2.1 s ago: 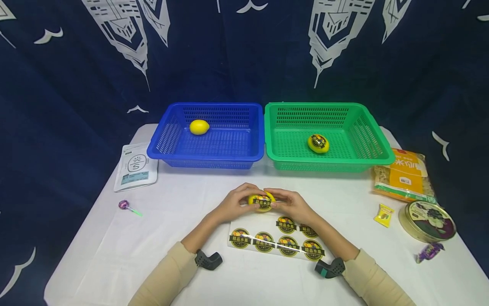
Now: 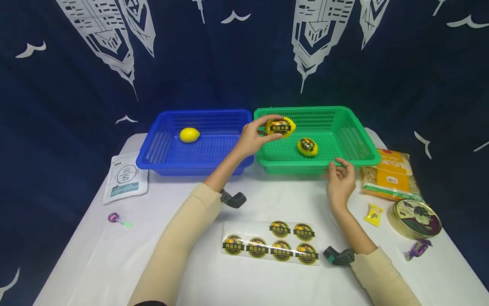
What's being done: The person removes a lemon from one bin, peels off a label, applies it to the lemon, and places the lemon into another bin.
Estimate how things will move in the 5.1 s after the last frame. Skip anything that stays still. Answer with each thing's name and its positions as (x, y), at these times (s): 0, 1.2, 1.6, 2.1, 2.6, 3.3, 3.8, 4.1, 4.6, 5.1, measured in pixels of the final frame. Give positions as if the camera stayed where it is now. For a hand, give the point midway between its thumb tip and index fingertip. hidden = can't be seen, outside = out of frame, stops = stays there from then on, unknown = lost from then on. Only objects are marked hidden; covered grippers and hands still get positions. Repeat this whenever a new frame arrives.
yellow lemon: (280, 128) (291, 133) (292, 138) (288, 139) stops
round black and gold sticker: (280, 128) (293, 132) (293, 136) stops
left hand: (287, 127) (300, 132) (300, 135) (292, 126) (197, 151) (177, 163) stops
right hand: (339, 160) (340, 162) (340, 161) (339, 161) (317, 147) (215, 102) (187, 117) (185, 126) (189, 132) (188, 136)

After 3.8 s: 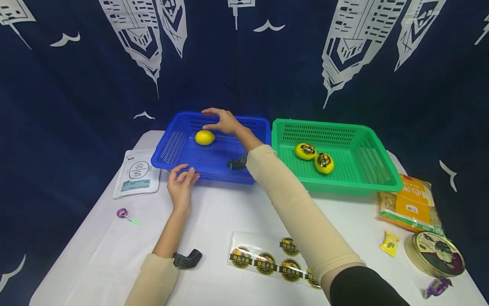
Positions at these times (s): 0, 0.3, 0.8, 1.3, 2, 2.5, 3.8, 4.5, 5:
yellow lemon: (205, 138) (205, 138) (204, 138) (203, 140) (200, 139) (199, 124) (277, 218) stops
left hand: (195, 167) (194, 167) (195, 168) (195, 167) (195, 167) (196, 166) (197, 167) (243, 194) (271, 235)
right hand: (208, 120) (204, 128) (206, 134) (206, 138) (203, 138) (204, 124) (283, 219) (294, 217) (304, 233)

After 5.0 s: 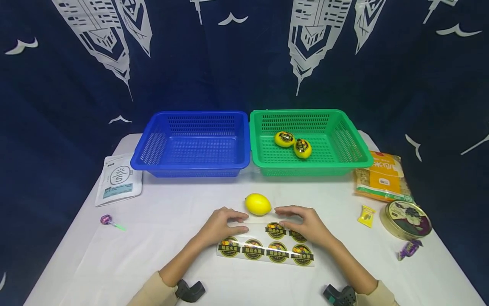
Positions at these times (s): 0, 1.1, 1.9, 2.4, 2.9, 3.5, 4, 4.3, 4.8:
round black and gold sticker: (275, 230) (270, 232) (274, 224) (273, 214) (260, 206) stops
left hand: (253, 223) (248, 225) (258, 199) (262, 205) stops
right hand: (284, 217) (277, 227) (284, 220) (281, 209) (267, 198) (264, 198) (263, 198) (262, 197) (265, 201)

